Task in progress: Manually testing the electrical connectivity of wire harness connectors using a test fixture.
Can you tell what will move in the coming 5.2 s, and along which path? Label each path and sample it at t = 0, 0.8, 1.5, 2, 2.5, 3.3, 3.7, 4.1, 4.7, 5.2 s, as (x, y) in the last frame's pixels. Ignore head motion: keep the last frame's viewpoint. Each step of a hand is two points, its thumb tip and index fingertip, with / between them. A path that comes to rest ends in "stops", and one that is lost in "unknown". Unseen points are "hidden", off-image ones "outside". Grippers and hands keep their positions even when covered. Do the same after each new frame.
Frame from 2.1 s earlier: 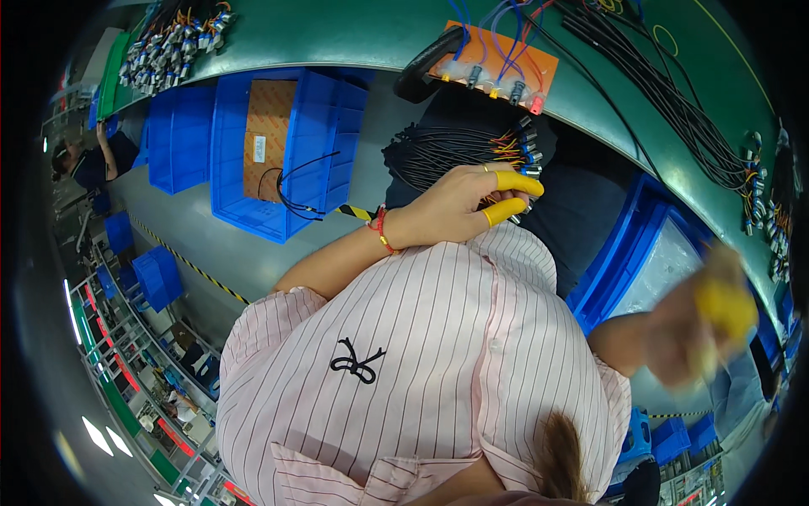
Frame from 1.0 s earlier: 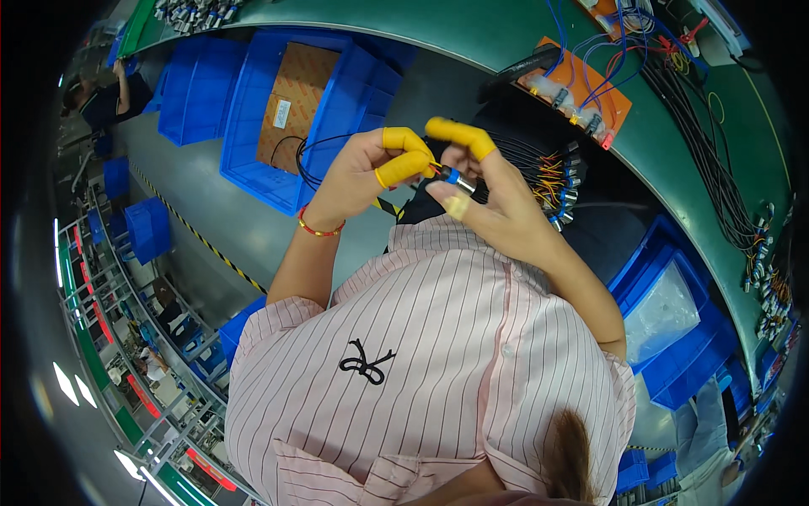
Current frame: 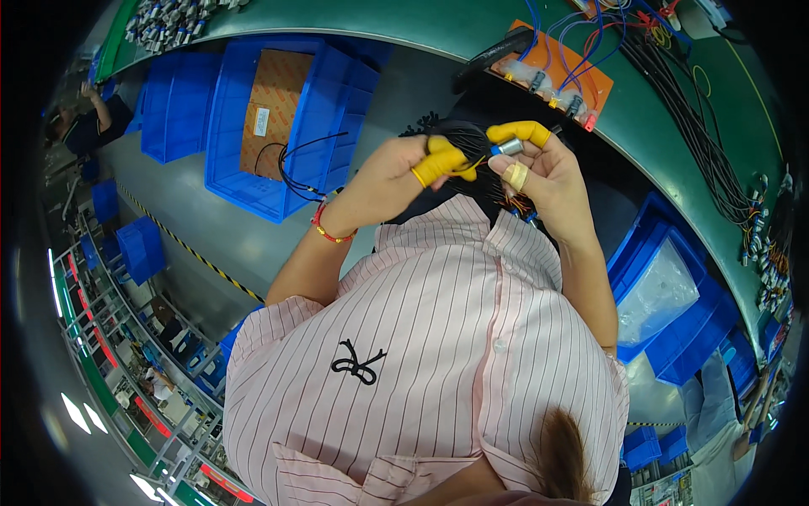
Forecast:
black cable with metal connector: (478, 157) (485, 143) (537, 185) (550, 197) (494, 170) (510, 172) (572, 260) (586, 277) (427, 132) (302, 62)
left hand: (450, 159)/(458, 167) (483, 186)/(494, 157) (479, 200)/(496, 195) (480, 198)/(496, 184) (432, 184)/(448, 168) (446, 187)/(461, 174) (477, 228)/(500, 206) (487, 245)/(512, 218) (364, 142)/(377, 145) (301, 65)/(305, 59)
right hand: (496, 162)/(493, 135) (483, 178)/(503, 134) (659, 165)/(640, 136) (700, 261)/(670, 245) (651, 209)/(626, 210) (632, 187)/(596, 131) (723, 480)/(714, 465) (706, 492)/(700, 464) (542, 173)/(525, 134) (514, 184)/(507, 167)

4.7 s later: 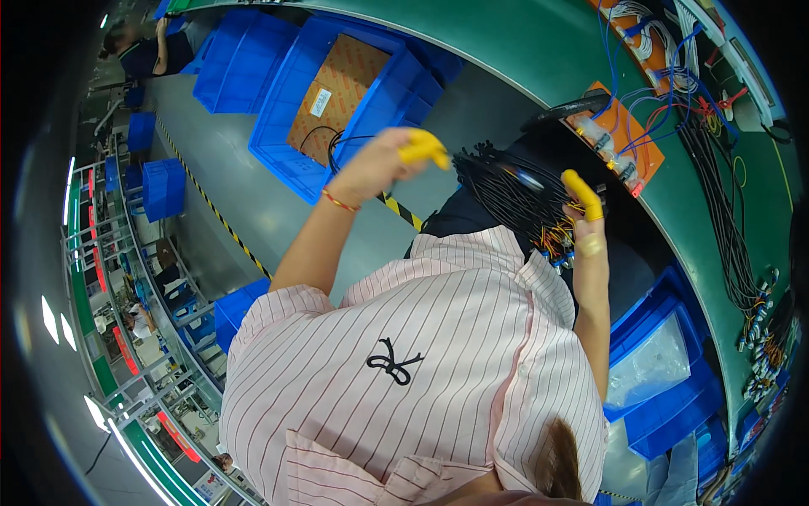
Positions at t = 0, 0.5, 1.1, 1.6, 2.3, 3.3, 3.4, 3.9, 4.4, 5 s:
black cable with metal connector: (484, 161) (373, 62) hidden hidden hidden hidden hidden hidden hidden hidden
black cable with metal connector: hidden hidden hidden (641, 245) (578, 282) (571, 287) (568, 283) (579, 296) (669, 299) (693, 212)
left hand: (425, 154)/(435, 161) (372, 64)/(377, 60) (465, 120)/(469, 110) (549, 196)/(561, 191) (569, 169)/(588, 187) (581, 167)/(592, 192) (582, 163)/(593, 191) (583, 164)/(587, 188) (678, 182)/(684, 177) (546, 210)/(556, 204)
right hand: (578, 222)/(570, 184) (549, 227)/(546, 210) (549, 229)/(554, 218) (717, 363)/(719, 349) (679, 335)/(676, 328) (677, 299)/(666, 292) (678, 303)/(666, 300) (687, 329)/(674, 327) (731, 390)/(738, 372) (765, 331)/(772, 311)

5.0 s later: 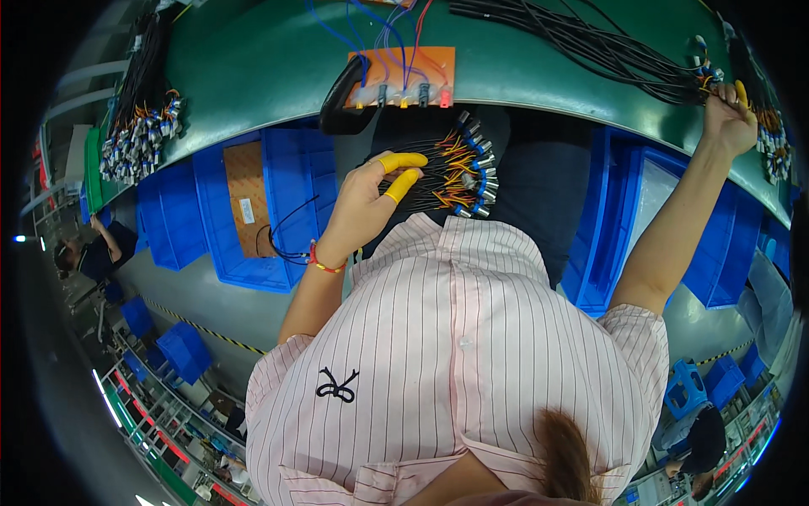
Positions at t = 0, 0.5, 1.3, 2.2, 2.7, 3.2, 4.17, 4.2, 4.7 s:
black cable with metal connector: hidden (448, 168) (520, 140) (509, 222) (510, 216) (526, 232) (597, 56) (597, 56) hidden
left hand: (416, 176)/(425, 163) (457, 175)/(458, 164) (379, 126)/(404, 110) (399, 122)/(425, 129) (405, 109)/(435, 124) (434, 163)/(455, 184) (432, 181)/(429, 168) (436, 183)/(433, 170) (450, 191)/(454, 183)
right hand: (744, 109)/(734, 84) (579, 128)/(581, 98) (688, 192)/(677, 173) (662, 170)/(645, 141) (668, 183)/(659, 190) (695, 194)/(686, 195) (734, 84)/(728, 71) (730, 81)/(729, 70) (505, 197)/(501, 172)

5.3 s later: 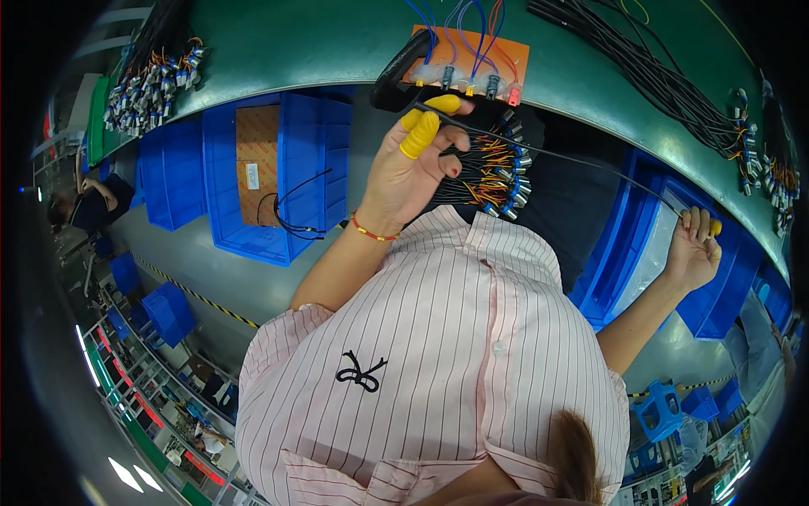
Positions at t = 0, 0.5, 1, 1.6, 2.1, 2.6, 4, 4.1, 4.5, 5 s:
black cable with metal connector: (562, 156) (554, 191) (556, 193) (556, 192) (561, 192) (621, 163) hidden hidden (622, 87) (607, 85)
left hand: (423, 119)/(453, 107) (449, 122)/(478, 118) (449, 116)/(476, 114) (448, 102)/(477, 106) (459, 99)/(482, 117) (520, 78)/(541, 77) (461, 191)/(462, 175) (461, 191)/(463, 176) (463, 191)/(464, 181) (488, 201)/(489, 188)
right hand: (716, 245)/(714, 231) (695, 224)/(689, 222) (689, 211)/(681, 205) (688, 203)/(679, 202) (696, 224)/(688, 227) (753, 252)/(747, 249) unknown

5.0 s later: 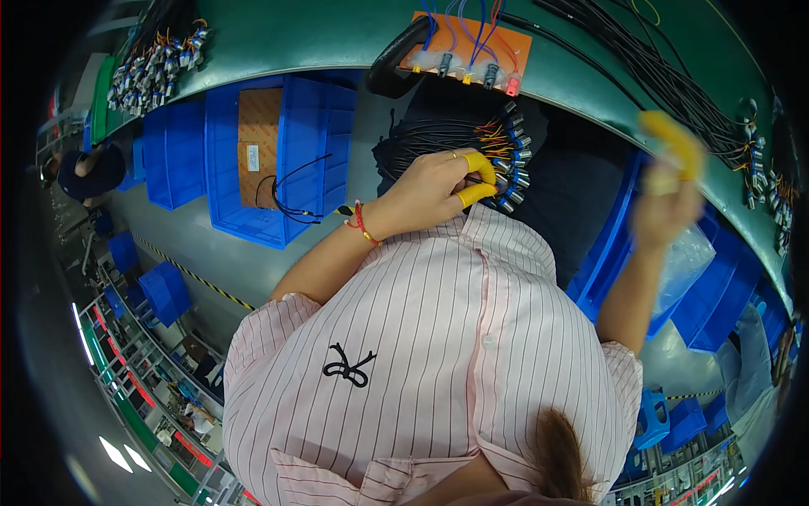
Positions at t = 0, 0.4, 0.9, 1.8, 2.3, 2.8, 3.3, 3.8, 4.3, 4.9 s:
black cable with metal connector: (461, 185) (551, 131) (560, 155) (538, 222) (539, 229) (542, 226) (546, 226) (573, 240) (640, 92) (635, 90)
left hand: (485, 192)/(487, 179) (446, 139)/(456, 127) (442, 112)/(469, 93) (457, 103)/(483, 110) (450, 99)/(469, 111) (456, 94)/(469, 99) (464, 84)/(488, 103) (489, 133)/(510, 156) (563, 58)/(575, 18) (461, 128)/(459, 113)
right hand: (650, 151)/(658, 126) (690, 204)/(679, 191) (700, 252)/(701, 233) (681, 216)/(671, 192) (682, 216)/(671, 197) (678, 209)/(668, 186) (687, 225)/(677, 225) (725, 251)/(717, 244) (772, 212)/(772, 188) (755, 142)/(758, 133)

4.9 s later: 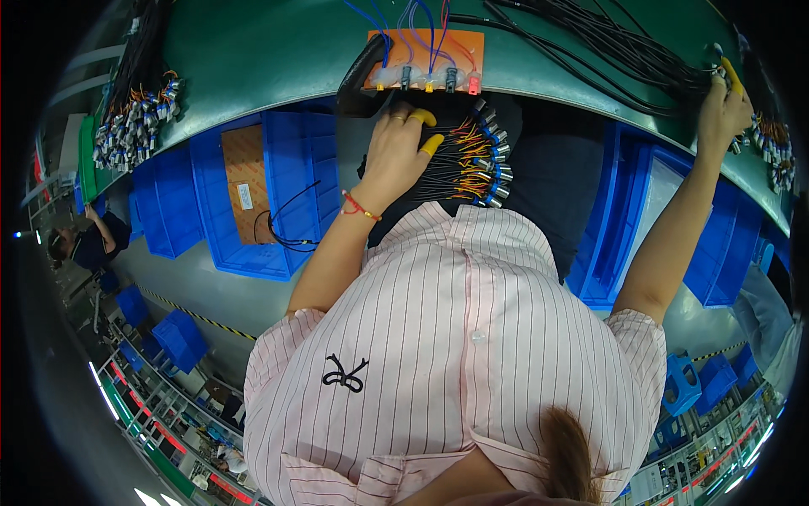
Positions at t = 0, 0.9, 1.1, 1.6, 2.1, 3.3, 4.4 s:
black cable with metal connector: hidden (488, 124) (521, 133) (523, 185) (513, 207) (520, 217) (594, 71)
left hand: (433, 136)/(428, 123) (375, 155)/(384, 137) (386, 141)/(392, 123) (395, 121)/(428, 104) (418, 116)/(442, 110) (425, 98)/(446, 115) (431, 151)/(444, 131)
right hand: (722, 82)/(723, 71) (620, 159)/(606, 146) (705, 181)/(697, 165) (688, 195)/(683, 186) (662, 165)/(642, 146) (669, 177)/(657, 177) (752, 122)/(743, 92)

